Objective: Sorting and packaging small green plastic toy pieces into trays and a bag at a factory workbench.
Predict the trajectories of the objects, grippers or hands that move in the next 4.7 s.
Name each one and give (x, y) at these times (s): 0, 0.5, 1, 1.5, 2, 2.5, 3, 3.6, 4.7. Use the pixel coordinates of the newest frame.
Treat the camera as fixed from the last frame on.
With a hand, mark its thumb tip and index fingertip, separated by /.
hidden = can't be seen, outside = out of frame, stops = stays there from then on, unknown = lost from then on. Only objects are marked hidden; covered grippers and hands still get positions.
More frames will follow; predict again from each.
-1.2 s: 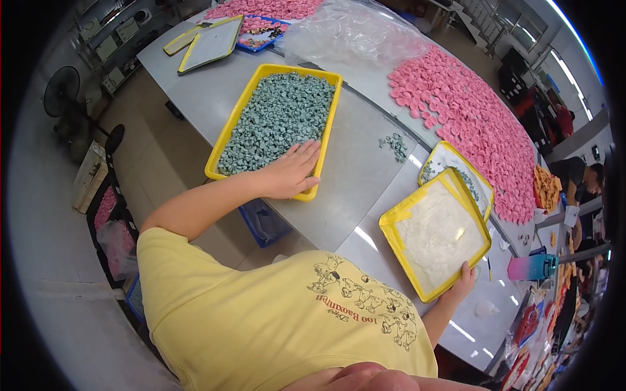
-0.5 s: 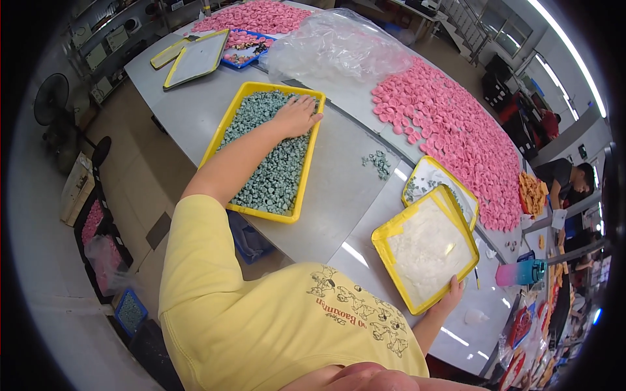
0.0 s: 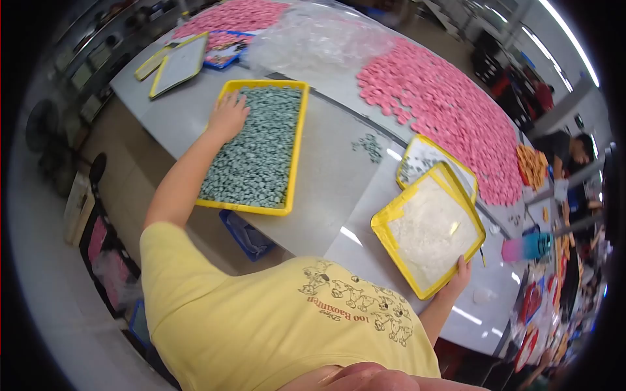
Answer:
yellow tray with white liner: (428, 231) (463, 285) (444, 315) (474, 340) (386, 279) (384, 266) (386, 266) (391, 268) (379, 253)
left hand: (250, 111)/(245, 96) (266, 140)/(268, 122) (329, 145)/(334, 133) (408, 255)/(420, 251) (370, 184)/(364, 161) (390, 151)/(384, 130) (387, 140)/(385, 135) (382, 130)/(380, 126) (357, 152)/(364, 152)
right hand: (464, 258)/(464, 248) (485, 318)/(488, 309) (464, 346)/(467, 338) (479, 373)/(484, 365) (435, 293)/(435, 286) (431, 287)/(439, 279) (434, 291)/(441, 283) (438, 297)/(444, 289) (351, 155)/(361, 137)

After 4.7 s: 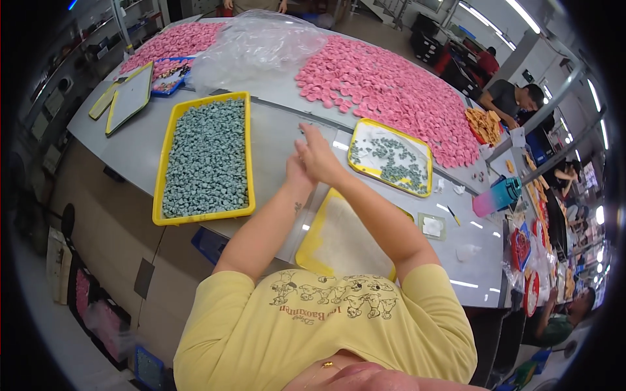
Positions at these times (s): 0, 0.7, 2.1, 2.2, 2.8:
left hand: (304, 140)/(310, 139) (276, 144)/(287, 133) (279, 146)/(285, 138) (279, 145)/(286, 137) (278, 144)/(283, 144)
right hand: (298, 143)/(305, 126) (297, 125)/(302, 123) (314, 145)/(313, 141) (315, 146)/(314, 142) (314, 140)/(309, 131)

